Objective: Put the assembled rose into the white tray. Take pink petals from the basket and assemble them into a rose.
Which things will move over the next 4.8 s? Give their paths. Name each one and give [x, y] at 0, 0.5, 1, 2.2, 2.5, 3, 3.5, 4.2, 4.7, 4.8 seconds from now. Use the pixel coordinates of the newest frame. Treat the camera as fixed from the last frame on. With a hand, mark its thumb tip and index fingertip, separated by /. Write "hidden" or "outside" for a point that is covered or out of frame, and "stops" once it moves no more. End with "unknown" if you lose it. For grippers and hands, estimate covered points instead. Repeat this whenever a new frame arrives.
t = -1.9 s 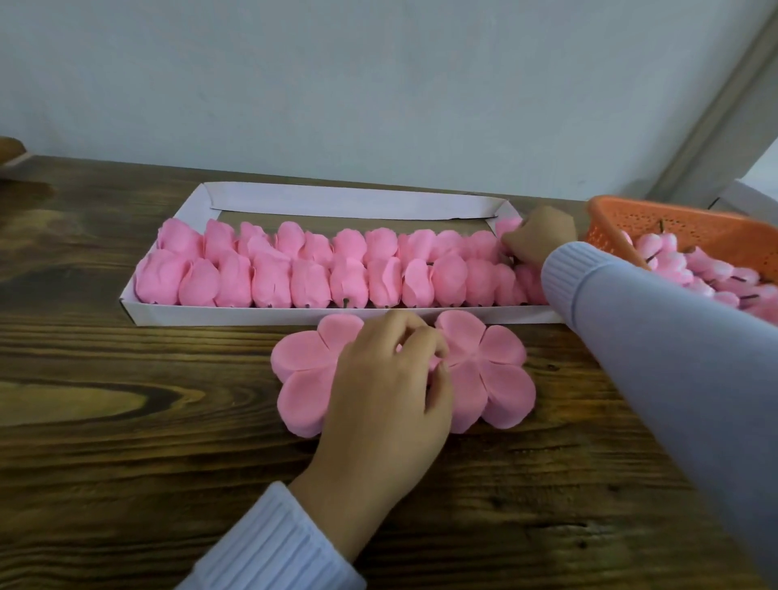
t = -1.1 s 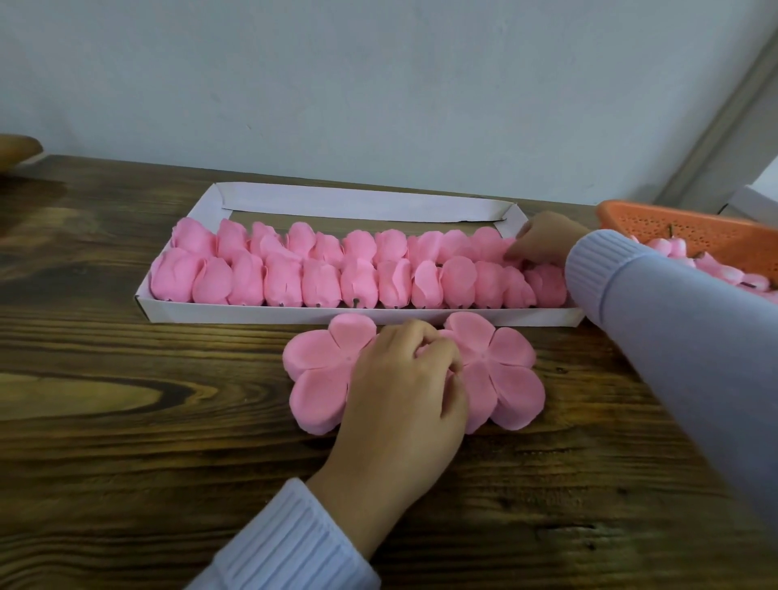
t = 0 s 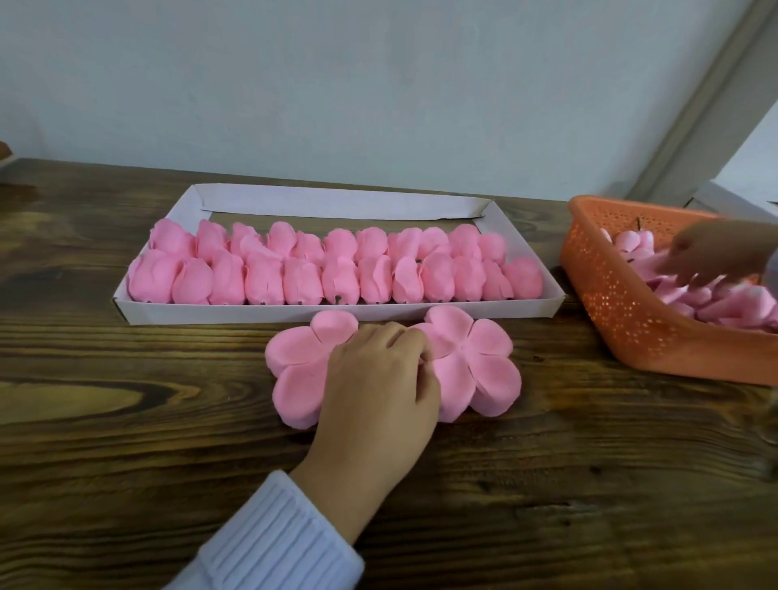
pink rose bud with stem: hidden [646, 267] [681, 184] [515, 317] [515, 319] [515, 319] [512, 319] [496, 337] [499, 323] [499, 322]
pink five-petal sheet: [462, 350] [462, 350] [462, 350] [462, 350] [462, 350] [460, 342] [452, 349] [444, 339] [452, 327] [450, 328]
left hand: [421, 364]/[429, 369] [423, 363]/[428, 368] [408, 348]/[404, 342] [410, 347]/[412, 343] [414, 354]/[418, 355] [432, 335]/[424, 347] [417, 313]/[438, 319] [399, 300]/[432, 295] [412, 286]/[421, 260] [414, 287]/[433, 268]
right hand: [657, 269]/[678, 279] [635, 275]/[648, 283] [665, 185]/[684, 182] [509, 297]/[500, 299] [509, 299]/[499, 299] [511, 298]/[501, 297] [487, 325]/[496, 307] [464, 350]/[474, 322] [467, 337]/[504, 287] [468, 338]/[502, 288]

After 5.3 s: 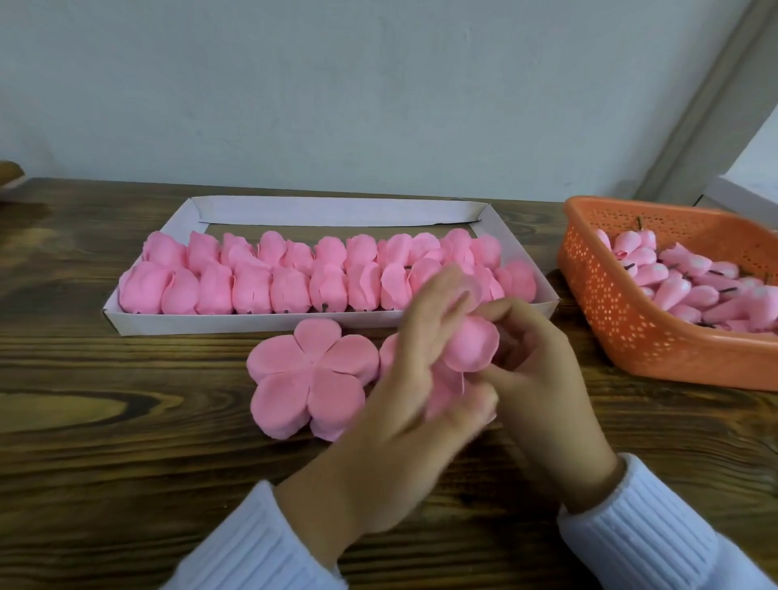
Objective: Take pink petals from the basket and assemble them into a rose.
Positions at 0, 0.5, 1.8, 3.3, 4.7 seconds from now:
pink rose bud with stem: hidden hidden [406, 358] [467, 360] [522, 340]
pink five-petal sheet: [464, 341] [461, 366] [406, 363] [467, 363] [522, 343]
left hand: [499, 379]/[468, 263] [436, 318]/[396, 241] [441, 352]/[431, 289] [485, 412]/[431, 267] [271, 339]/[276, 311]
right hand: [447, 358]/[455, 332] [438, 369]/[415, 337] [449, 339]/[405, 346] [427, 370]/[404, 355] [470, 343]/[475, 346]

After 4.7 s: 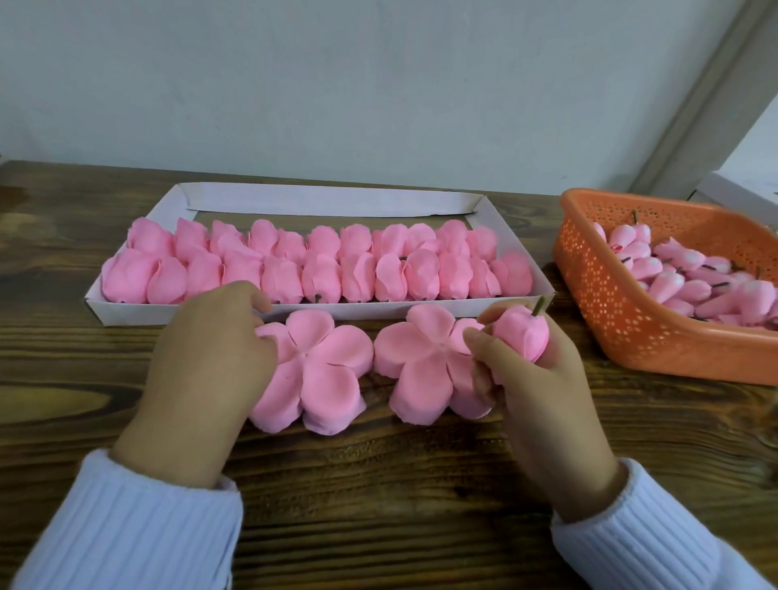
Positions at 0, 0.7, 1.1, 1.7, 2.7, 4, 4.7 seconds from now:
pink rose bud with stem: [520, 333] [518, 335] [517, 334] [517, 335] [518, 336] [499, 349] [506, 348]
pink five-petal sheet: [520, 336] [518, 337] [517, 337] [517, 337] [518, 338] [499, 349] [506, 348]
pink five-petal sheet: [305, 356] [305, 356] [305, 356] [305, 356] [303, 357] [392, 327] [421, 349]
left hand: [262, 330]/[267, 302] [262, 329]/[294, 317] [267, 330]/[286, 328] [264, 329]/[257, 323] [255, 321]/[258, 316] [358, 287]/[378, 300] [390, 316]/[403, 328]
right hand: [467, 336]/[473, 339] [465, 337]/[472, 336] [463, 338]/[467, 334] [462, 339]/[466, 337] [464, 339]/[468, 336] [444, 357]/[441, 349] [454, 357]/[437, 335]

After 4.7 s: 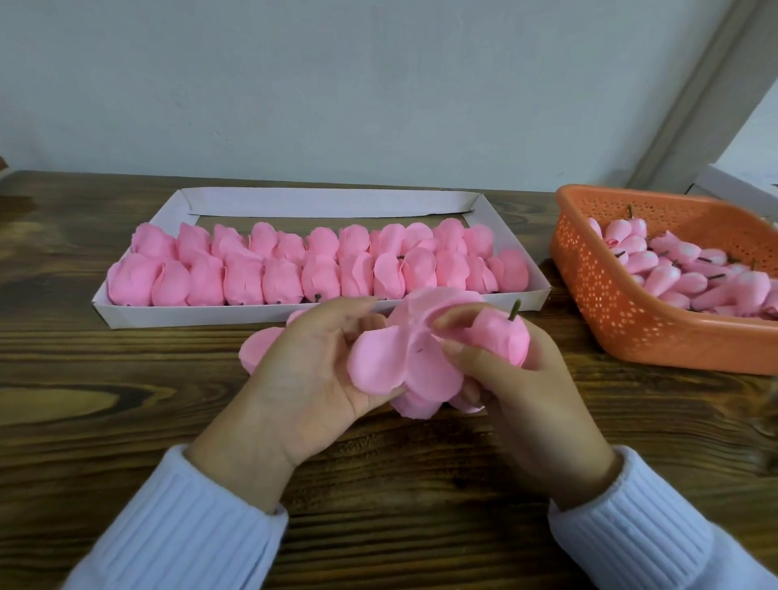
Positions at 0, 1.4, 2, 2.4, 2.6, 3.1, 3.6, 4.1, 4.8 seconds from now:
pink rose bud with stem: [498, 339] [455, 388] [461, 360] [440, 360] [429, 360] [401, 360] [409, 357] [425, 370] [441, 376]
pink five-petal sheet: [498, 339] [455, 388] hidden hidden hidden hidden hidden hidden hidden
pink five-petal sheet: [413, 341] [446, 324] [467, 364] [451, 387] [444, 376] [412, 366] [413, 360] [425, 374] [443, 378]
left hand: [385, 311]/[399, 323] [429, 320]/[449, 353] [455, 398]/[496, 334] [454, 345]/[452, 308] [445, 333]/[440, 312] [425, 319]/[437, 300] [463, 366]/[445, 278] [454, 388]/[451, 275] [464, 393]/[452, 282]
right hand: [448, 350]/[431, 329] [412, 389]/[420, 412] [422, 413]/[446, 416] [414, 423]/[461, 455] [401, 429]/[417, 441] [454, 314]/[365, 333] [447, 327]/[362, 332] [444, 347]/[434, 334] [468, 331]/[450, 322]

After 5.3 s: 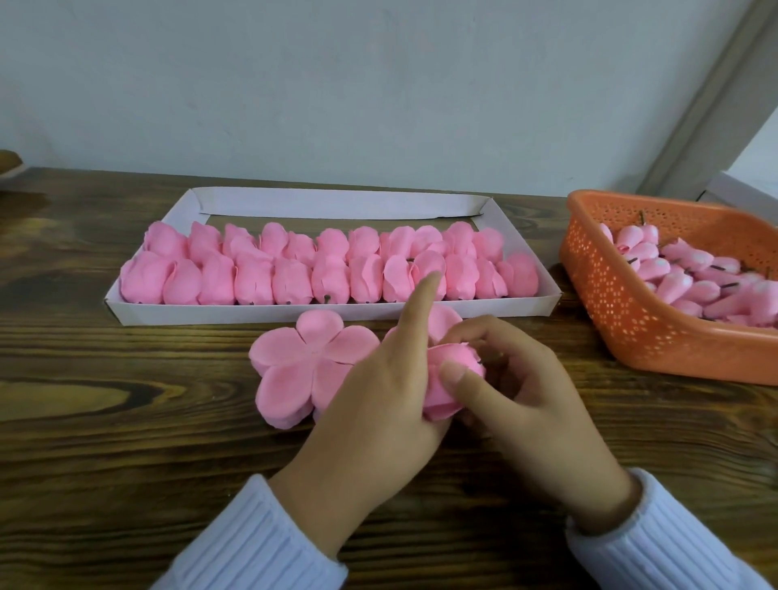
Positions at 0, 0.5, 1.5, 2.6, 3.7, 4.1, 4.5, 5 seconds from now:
pink rose bud with stem: [450, 378] [422, 357] [418, 354] [400, 336] [428, 352] [421, 349] [427, 354] [425, 355]
pink five-petal sheet: [451, 381] [428, 362] [427, 361] [404, 346] [438, 363] [432, 359] [437, 364] [429, 366]
left hand: [469, 393]/[453, 260] [512, 408]/[508, 336] [501, 391]/[488, 328] [474, 356]/[453, 322] [486, 395]/[466, 345] [475, 380]/[456, 348] [485, 397]/[455, 350] [482, 383]/[483, 383]
right hand: [439, 370]/[433, 355] [446, 379]/[407, 342] [440, 376]/[388, 341] [477, 350]/[469, 341] [460, 385]/[451, 378] [475, 371]/[452, 362] [457, 379]/[446, 377] [458, 363]/[447, 336]

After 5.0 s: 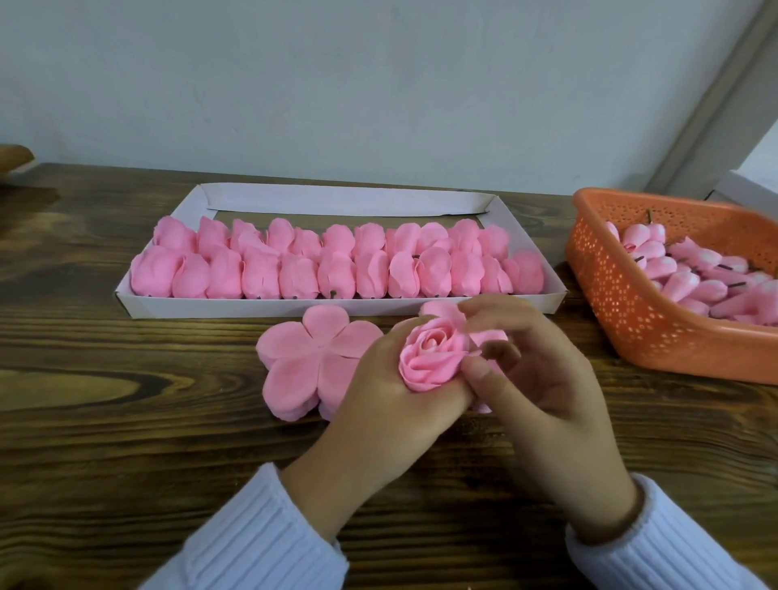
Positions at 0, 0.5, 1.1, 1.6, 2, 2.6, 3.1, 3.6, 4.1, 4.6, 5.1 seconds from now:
pink rose bud with stem: [432, 348] [416, 347] [429, 357] [432, 366] [411, 344] [431, 344] [439, 345] [439, 343] [437, 347] [438, 350] [407, 337]
pink five-petal sheet: [435, 359] [421, 360] [434, 367] [439, 372] [413, 352] [436, 353] [444, 357] [447, 356] [443, 359] [446, 365] [408, 346]
left hand: [488, 376]/[488, 375] [493, 367]/[485, 356] [506, 382]/[503, 363] [513, 393]/[501, 336] [497, 354]/[472, 336] [492, 376]/[470, 321] [487, 378]/[483, 310] [510, 381]/[481, 323] [505, 383]/[482, 362] [510, 396]/[478, 342] [470, 340]/[471, 350]
right hand: [464, 356]/[453, 329] [438, 377]/[441, 421] [443, 355]/[394, 377] [454, 370]/[396, 337] [457, 349]/[415, 322] [477, 353]/[455, 352] [461, 358]/[458, 334] [478, 358]/[468, 350] [490, 353]/[481, 348] [473, 374]/[476, 347] [470, 342]/[458, 373]

